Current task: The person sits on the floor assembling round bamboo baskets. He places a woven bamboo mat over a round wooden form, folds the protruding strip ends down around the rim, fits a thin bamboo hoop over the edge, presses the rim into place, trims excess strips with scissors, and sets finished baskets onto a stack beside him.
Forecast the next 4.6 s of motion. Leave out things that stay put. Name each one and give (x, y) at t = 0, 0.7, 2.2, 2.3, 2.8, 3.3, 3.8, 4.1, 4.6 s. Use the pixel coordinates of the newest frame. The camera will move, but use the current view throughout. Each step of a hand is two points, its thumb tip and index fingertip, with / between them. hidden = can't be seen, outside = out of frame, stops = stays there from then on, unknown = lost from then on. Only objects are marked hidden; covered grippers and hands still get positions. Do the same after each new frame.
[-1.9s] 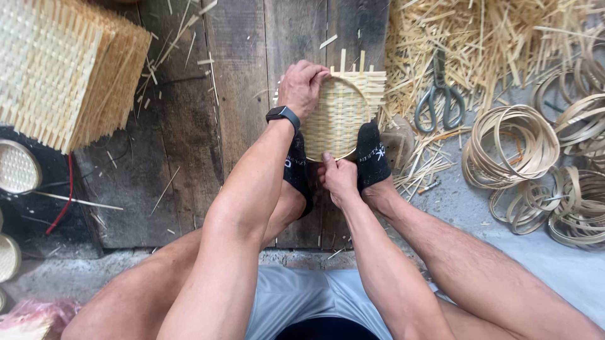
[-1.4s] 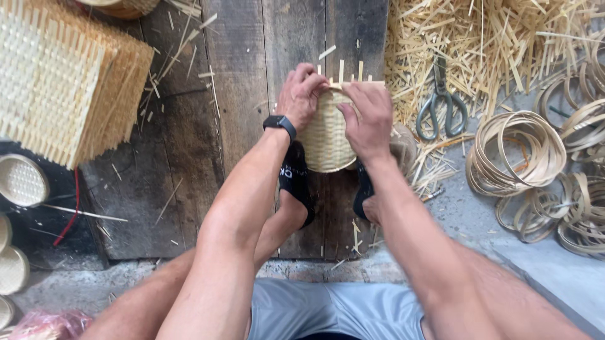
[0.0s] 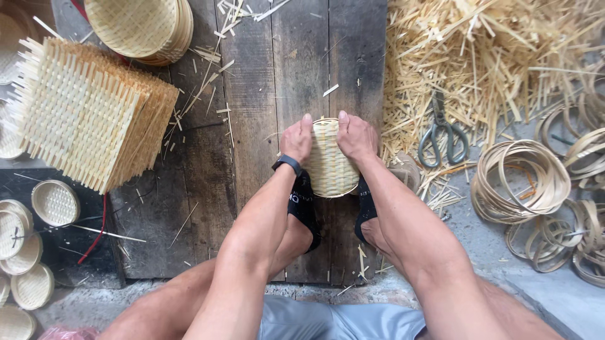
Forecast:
round woven bamboo basket: (331, 158) (328, 153) (327, 144) (329, 145) (325, 159) (327, 159) (344, 149) (346, 150) (349, 151)
round wooden form: hidden hidden (327, 146) (328, 147) (325, 162) (328, 159) (347, 150) stops
large metal scissors: (441, 129) (441, 129) (424, 136) (428, 143) (434, 193) (457, 115) (399, 165) (407, 152) (398, 142)
left hand: (310, 110)/(310, 126) (313, 103)/(321, 109) (353, 157)/(333, 121) (354, 151)/(330, 118) (333, 141)/(326, 128) (342, 163)/(312, 131) (368, 170)/(347, 126) (365, 173)/(353, 126) (354, 181)/(365, 133)
right hand: (344, 113)/(343, 125) (454, 129)/(434, 127) (413, 156)/(427, 153) (412, 163)/(425, 165) (423, 204)/(440, 214) (439, 120)/(456, 137) (397, 178)/(417, 169) (417, 161)/(431, 157) (407, 155)/(427, 149)

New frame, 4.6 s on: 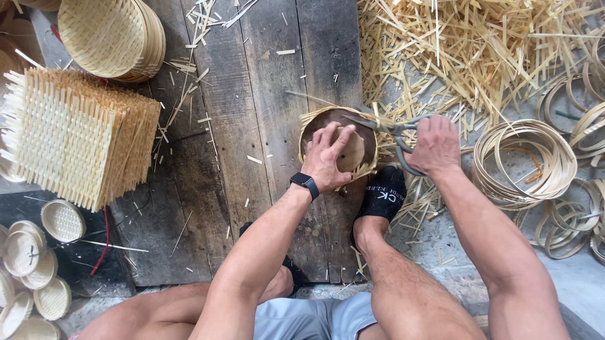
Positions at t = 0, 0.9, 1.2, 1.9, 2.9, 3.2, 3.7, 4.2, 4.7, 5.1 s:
round woven bamboo basket: (338, 144) (332, 143) (329, 146) (331, 147) (328, 151) (331, 153) (328, 153) (327, 155) (331, 155) (333, 160)
round wooden form: (340, 146) (334, 146) (331, 148) (331, 148) (329, 152) (332, 153) (329, 153) (329, 157) (329, 157) (331, 162)
large metal scissors: (393, 129) (385, 127) (392, 129) (380, 127) (383, 130) (372, 127) (372, 128) (372, 131) (429, 105) (429, 105)
left hand: (348, 175)/(352, 124) (350, 169)/(346, 126) (337, 178)/(352, 139) (343, 168)/(338, 124) (343, 173)/(331, 130) (346, 173)/(329, 130) (341, 174)/(337, 131) (329, 184)/(348, 144) (326, 116)/(315, 107) (338, 122)/(333, 119)
right hand: (404, 143)/(425, 135) (400, 138)/(418, 131) (406, 136)/(422, 131) (396, 140)/(411, 129) (400, 133)/(414, 129) (393, 139)/(405, 128) (392, 138)/(403, 129) (389, 137)/(404, 134) (400, 138)/(421, 123) (363, 152)/(367, 151)

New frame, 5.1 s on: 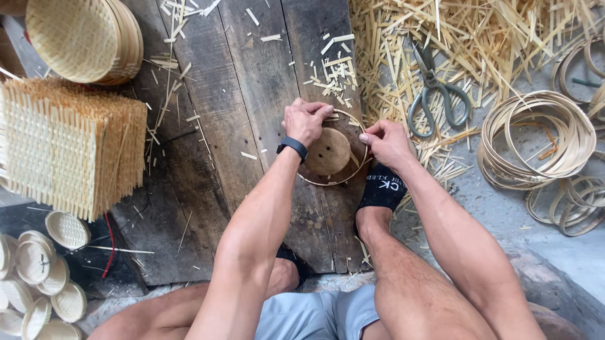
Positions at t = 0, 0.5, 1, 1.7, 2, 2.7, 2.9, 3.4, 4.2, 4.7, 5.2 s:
round woven bamboo basket: (330, 147) (325, 148) (326, 146) (321, 134) (332, 134) (286, 124) (305, 156) (65, 29) stops
round wooden form: (329, 149) (326, 147) (328, 142) (325, 129) (348, 137) (359, 147) (383, 137) (361, 135) (316, 110) (316, 110) hidden
woven bamboo mat: hidden hidden hidden hidden hidden hidden hidden hidden (41, 122) outside (319, 110)
left hand: (332, 106)/(327, 103) (289, 133)/(288, 130) (294, 139)/(293, 134) (310, 161)/(313, 157) (320, 156)/(311, 134) (242, 118)/(254, 112) (279, 164)/(284, 159) (321, 115)/(328, 129) (120, 149)/(86, 147) (13, 100)/(14, 97) (316, 155)/(300, 128)
right hand: (362, 136)/(366, 135) (361, 145)/(367, 144) (363, 137)/(368, 137) (351, 148)/(352, 149) (343, 143)/(356, 128) (377, 165)/(362, 138) (404, 153)/(394, 126) (389, 134)/(368, 130) (364, 125)/(358, 125) (370, 115)/(363, 116) (347, 114)/(353, 101)

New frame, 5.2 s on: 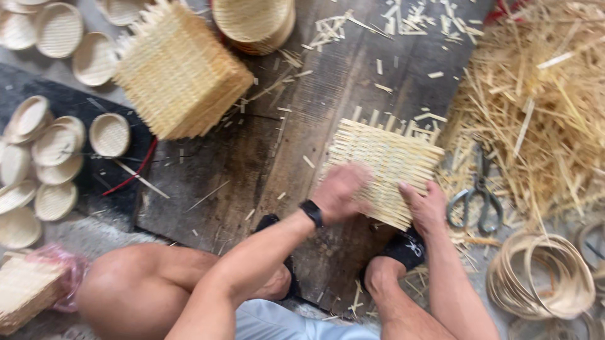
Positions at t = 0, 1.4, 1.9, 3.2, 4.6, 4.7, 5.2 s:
woven bamboo mat: (383, 170) (361, 178) (340, 174) (367, 183) stops
thin bamboo hoop: hidden hidden hidden (383, 314) (366, 182) (363, 175) (363, 177)
left hand: (364, 203)/(365, 175) (344, 214)/(342, 216) (329, 215)/(331, 215) (369, 197)/(350, 246) (330, 162)/(330, 152) stops
right hand: (401, 185)/(407, 178) (385, 193)/(397, 189) (450, 224)/(463, 224) (370, 262)/(379, 254) (404, 192)/(408, 191) (399, 189)/(405, 187) (399, 189)/(405, 185)

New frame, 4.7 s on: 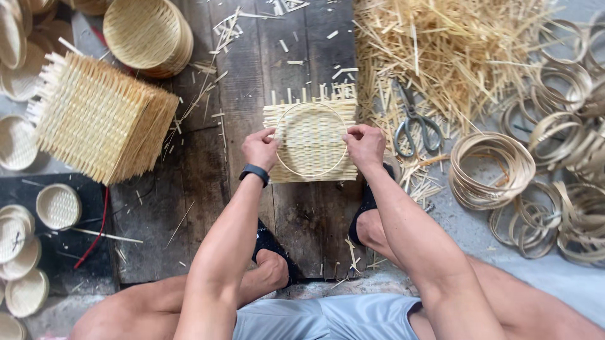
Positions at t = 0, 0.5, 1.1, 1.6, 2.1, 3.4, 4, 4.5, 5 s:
thin bamboo hoop: (311, 139) (312, 141) (313, 141) (316, 141) (320, 139) (323, 144) stops
left hand: (275, 142)/(273, 129) (277, 142)/(274, 129) (279, 143)/(276, 135) (279, 141)/(275, 135) (311, 114)/(311, 105) (312, 114)/(312, 108) (314, 111)/(311, 109) (314, 117)/(315, 111) (312, 111)/(313, 106)
right hand: (346, 137)/(350, 133) (346, 138)/(349, 133) (348, 139)/(351, 133) (351, 138)/(356, 132) (310, 179)/(302, 129) (303, 181)/(302, 143) (309, 183)/(314, 173) (302, 181)/(301, 148) (322, 183)/(323, 185)

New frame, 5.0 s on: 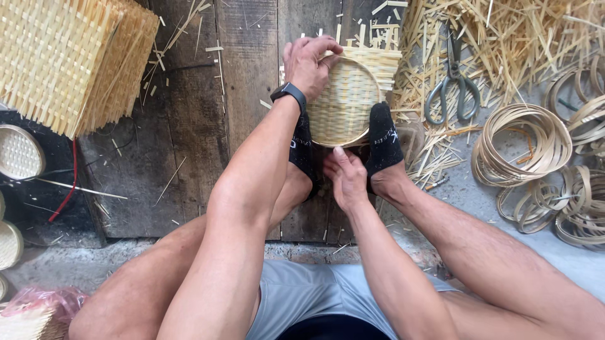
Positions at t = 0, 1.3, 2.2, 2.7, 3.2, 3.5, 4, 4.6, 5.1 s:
round wooden form: hidden hidden hidden hidden hidden (338, 92) (331, 98) (343, 103) (348, 111)
large metal scissors: (452, 76) (452, 76) (452, 76) (452, 76) (452, 76) (452, 76) (442, 78) (403, 110) (394, 94)
woven bamboo mat: (340, 99) (347, 96) (335, 108) (333, 108) (334, 99) (339, 88) (331, 95) (344, 101) (349, 111)
thin bamboo hoop: (340, 102) (343, 100) (335, 107) (333, 107) (334, 99) (333, 99) (331, 98) (344, 103) (349, 112)
left hand: (337, 57)/(339, 50) (336, 53)/(335, 55) (335, 56)/(331, 60) (318, 57)/(314, 76) (344, 75)/(324, 69) (321, 120)/(333, 116) (359, 106)/(326, 65) (368, 131)/(347, 79) (358, 137)/(359, 89)
right hand: (336, 148)/(335, 148) (310, 150)/(312, 108) (348, 58)/(356, 69) (343, 51)/(347, 78) (507, 64)/(519, 85) (489, 105)/(492, 101) (431, 112)/(456, 94) (402, 127)/(429, 108) (404, 109)/(429, 95)

